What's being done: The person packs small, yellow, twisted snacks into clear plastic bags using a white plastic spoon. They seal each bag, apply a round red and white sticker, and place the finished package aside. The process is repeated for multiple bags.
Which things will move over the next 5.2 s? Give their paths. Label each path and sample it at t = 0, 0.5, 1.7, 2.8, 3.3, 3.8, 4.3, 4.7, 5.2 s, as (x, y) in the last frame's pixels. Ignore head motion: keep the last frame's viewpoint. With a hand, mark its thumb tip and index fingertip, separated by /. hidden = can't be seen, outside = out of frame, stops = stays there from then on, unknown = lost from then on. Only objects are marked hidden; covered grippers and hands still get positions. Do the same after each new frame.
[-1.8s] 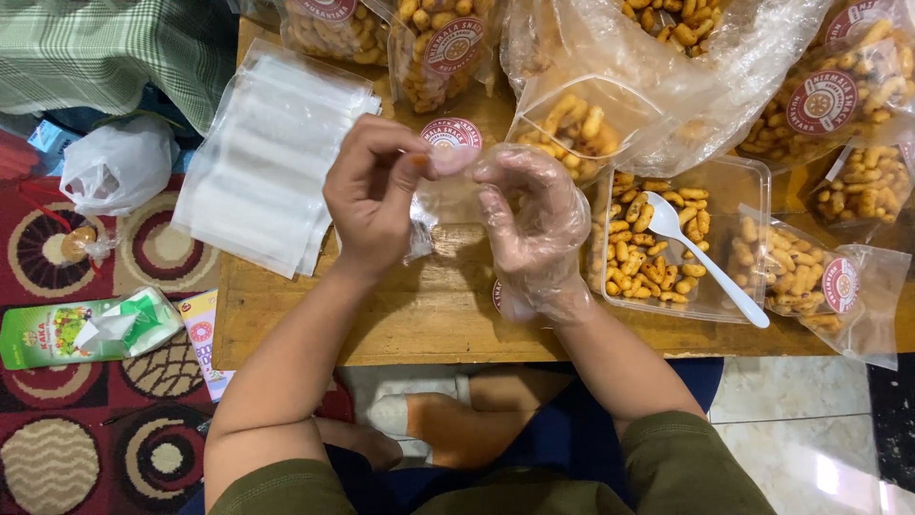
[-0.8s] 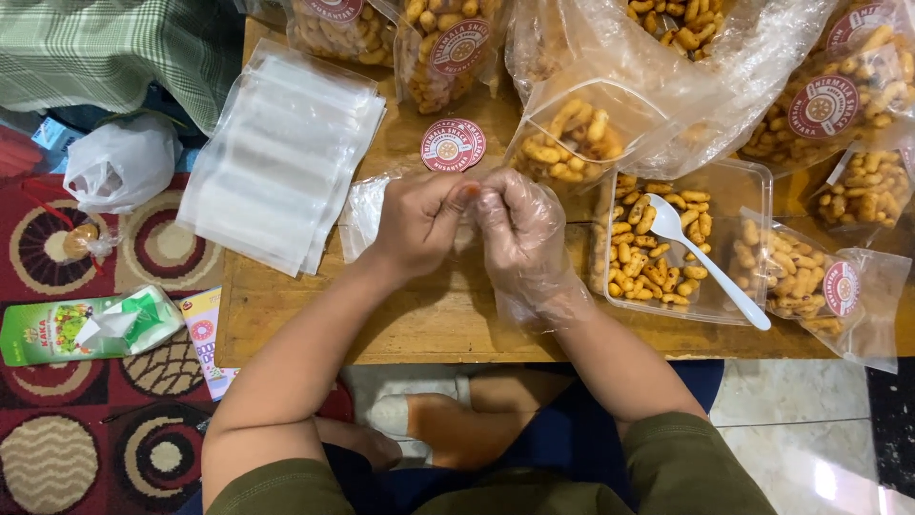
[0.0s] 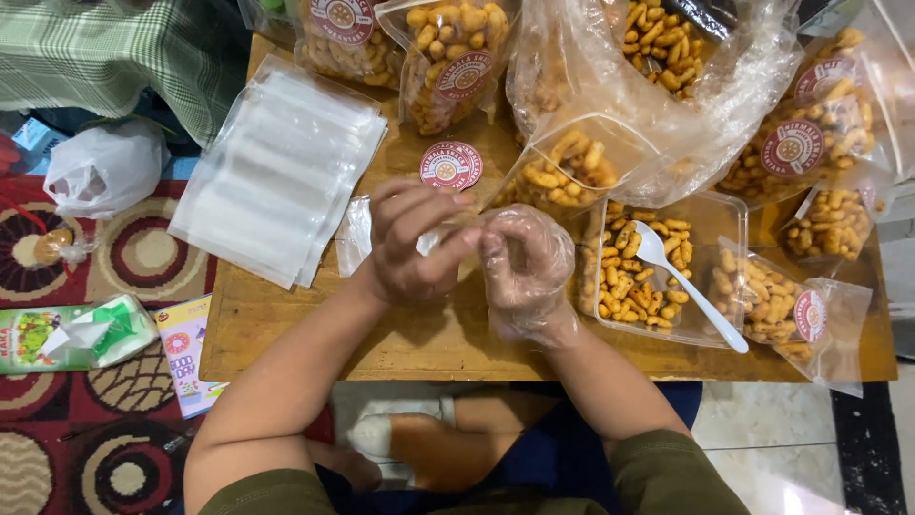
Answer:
round red and white label: (498, 318) (498, 318) (498, 318) (498, 318) (498, 318) (498, 318) (498, 318) (504, 329) (478, 275)
small clear plastic sleeve: (455, 233) (474, 238) (450, 228) (403, 273) (405, 268) (401, 269) (432, 271) (425, 268) (413, 269)
left hand: (471, 233)/(477, 234) (473, 244)/(505, 241) (466, 201)/(461, 204) (423, 234)/(413, 243) (451, 221)/(440, 236) (434, 209)/(411, 231) (463, 234)/(434, 244) (455, 233)/(429, 242) (450, 233)/(426, 245)
right hand: (483, 234)/(480, 238) (499, 239)/(489, 243) (475, 201)/(470, 191) (446, 236)/(449, 248) (444, 248)/(456, 255) (442, 248)/(431, 219) (516, 335)/(503, 322) (488, 359)/(491, 294) (477, 349)/(499, 342)

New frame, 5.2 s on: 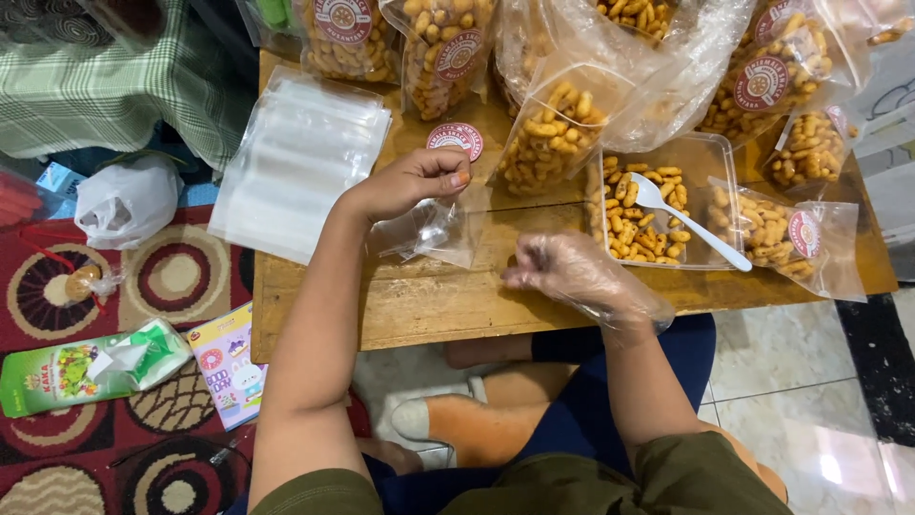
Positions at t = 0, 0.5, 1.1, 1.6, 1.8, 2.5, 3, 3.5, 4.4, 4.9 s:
round red and white label: (499, 221) (461, 147) (449, 126) (441, 131) (439, 138) (425, 161) (412, 169) (413, 165) (422, 141) (415, 143)
small clear plastic sleeve: (440, 223) (410, 199) (408, 188) (407, 197) (406, 196) (407, 198) (406, 204) (406, 200) (413, 177) (412, 175)
left hand: (470, 185)/(449, 201) (422, 157)/(414, 181) (418, 149)/(405, 176) (418, 149)/(410, 172) (417, 150)/(412, 171) (411, 157)/(412, 165) (403, 164)/(411, 166) (393, 160)/(400, 93) (377, 120)/(365, 71) (398, 128)/(399, 103)
right hand: (506, 289)/(525, 281) (461, 156)/(465, 128) (454, 125)/(450, 127) (444, 127)/(441, 137) (438, 138)/(437, 157) (438, 145)/(436, 146) (423, 161)/(423, 157) (424, 157)/(427, 157) (436, 143)/(444, 145) (443, 140)/(448, 137)

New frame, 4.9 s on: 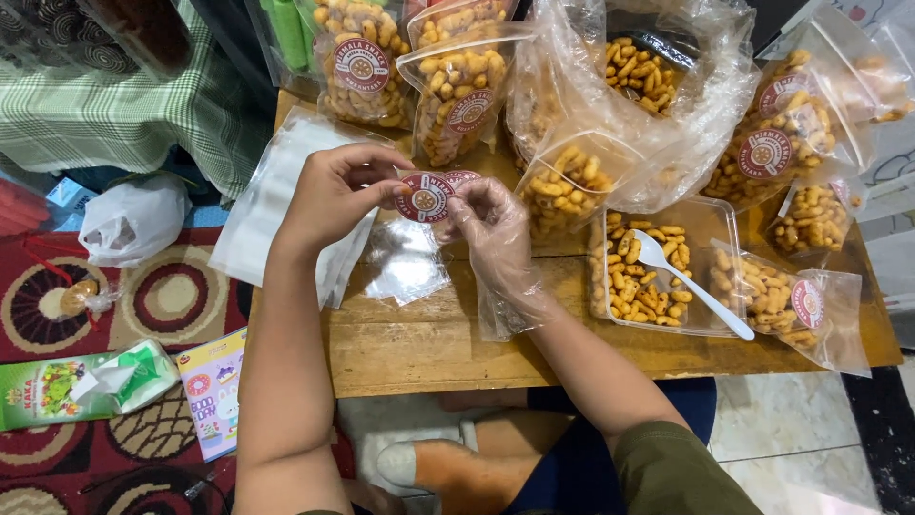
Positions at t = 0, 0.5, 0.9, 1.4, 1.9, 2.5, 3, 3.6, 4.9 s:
small clear plastic sleeve: (417, 229) (419, 228) (417, 223) (416, 223) (416, 225) (418, 217) (423, 214) (424, 209) (427, 196)
left hand: (407, 184)/(410, 160) (413, 188)/(418, 169) (409, 168)/(388, 105) (407, 175)/(419, 169) (411, 184)/(423, 177) (408, 184)/(419, 178) (417, 189)/(427, 183) (411, 180)/(421, 176) (419, 198)/(424, 181)

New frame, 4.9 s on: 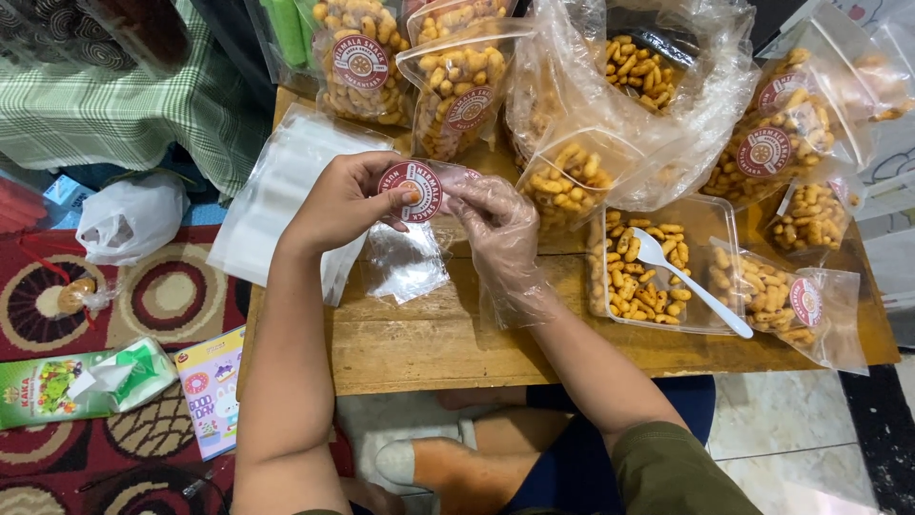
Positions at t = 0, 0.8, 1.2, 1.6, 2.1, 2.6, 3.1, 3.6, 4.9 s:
round red and white label: (409, 192) (409, 190) (406, 189) (401, 188) (399, 186) (397, 185) (410, 203) (475, 229) (593, 163)
small clear plastic sleeve: (426, 193) (427, 191) (426, 191) (423, 190) (420, 189) (418, 189) (430, 208) (490, 234) (598, 149)
left hand: (418, 195)/(423, 177) (419, 193)/(425, 174) (422, 197)/(425, 172) (423, 199)/(426, 171) (423, 199)/(426, 170) (423, 185)/(425, 166) (438, 213)/(440, 195) (461, 219)/(460, 210) (573, 221)/(538, 160)
right hand: (444, 200)/(445, 186) (437, 201)/(446, 186) (429, 208)/(441, 196) (431, 205)/(437, 189) (434, 207)/(440, 183) (448, 198)/(434, 172) (449, 218)/(457, 214) (540, 256)/(537, 262) (678, 132)/(639, 103)

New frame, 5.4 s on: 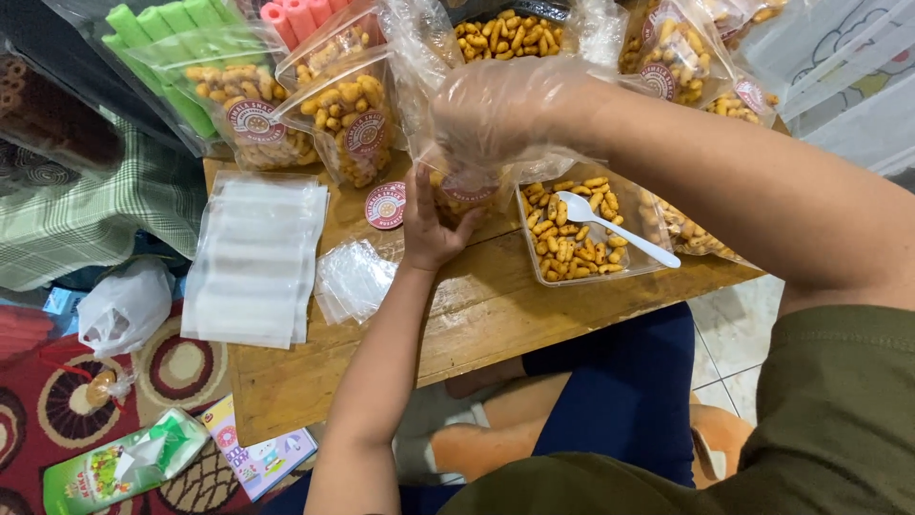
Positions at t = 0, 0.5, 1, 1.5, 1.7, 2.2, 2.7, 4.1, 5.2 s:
round red and white label: (469, 186) (466, 194) (469, 197) hidden hidden hidden hidden hidden (428, 230)
clear zip bag of yellow snacks: (463, 183) (461, 186) (463, 187) (463, 188) (465, 190) (468, 189) (468, 189) (429, 173) (410, 213)
left hand: (483, 210)/(421, 167) (480, 210)/(427, 168) (480, 209)/(427, 169) (480, 207)/(426, 172) (485, 211)/(427, 171) (494, 210)/(429, 165) (492, 211)/(431, 166) (460, 193)/(392, 139) (415, 211)/(377, 151)
right hand: (474, 69)/(498, 87) (488, 104)/(499, 112) (507, 126)/(515, 121) (491, 188)/(503, 174) (478, 190)/(493, 180) (467, 146)/(480, 152) (458, 143)/(480, 164) (459, 158)/(473, 167) (430, 171)/(442, 159)

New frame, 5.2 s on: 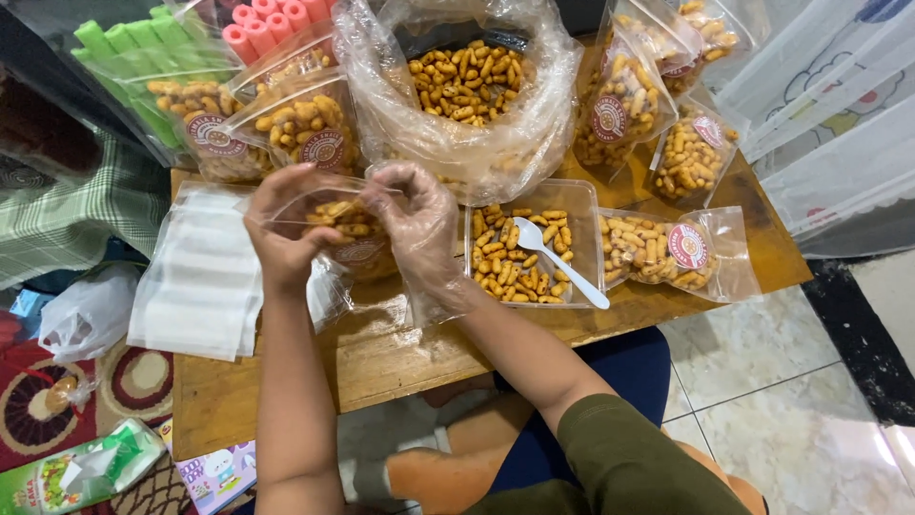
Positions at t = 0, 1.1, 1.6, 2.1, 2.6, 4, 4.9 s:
round red and white label: (357, 249) (365, 244) (373, 246) stops
clear zip bag of yellow snacks: (347, 232) (364, 228) (371, 230) stops
left hand: (344, 230)/(312, 170) (364, 203)/(343, 182) (381, 203)/(361, 185) (385, 208)/(365, 188) (382, 203)/(369, 198) (371, 200)/(356, 205) (355, 192)/(332, 203)
right hand: (358, 192)/(372, 181) (367, 185)/(383, 195) (387, 188)/(391, 197) (377, 194)/(380, 198) (377, 185)/(381, 192) (368, 196)/(365, 172) (363, 192)/(365, 178)

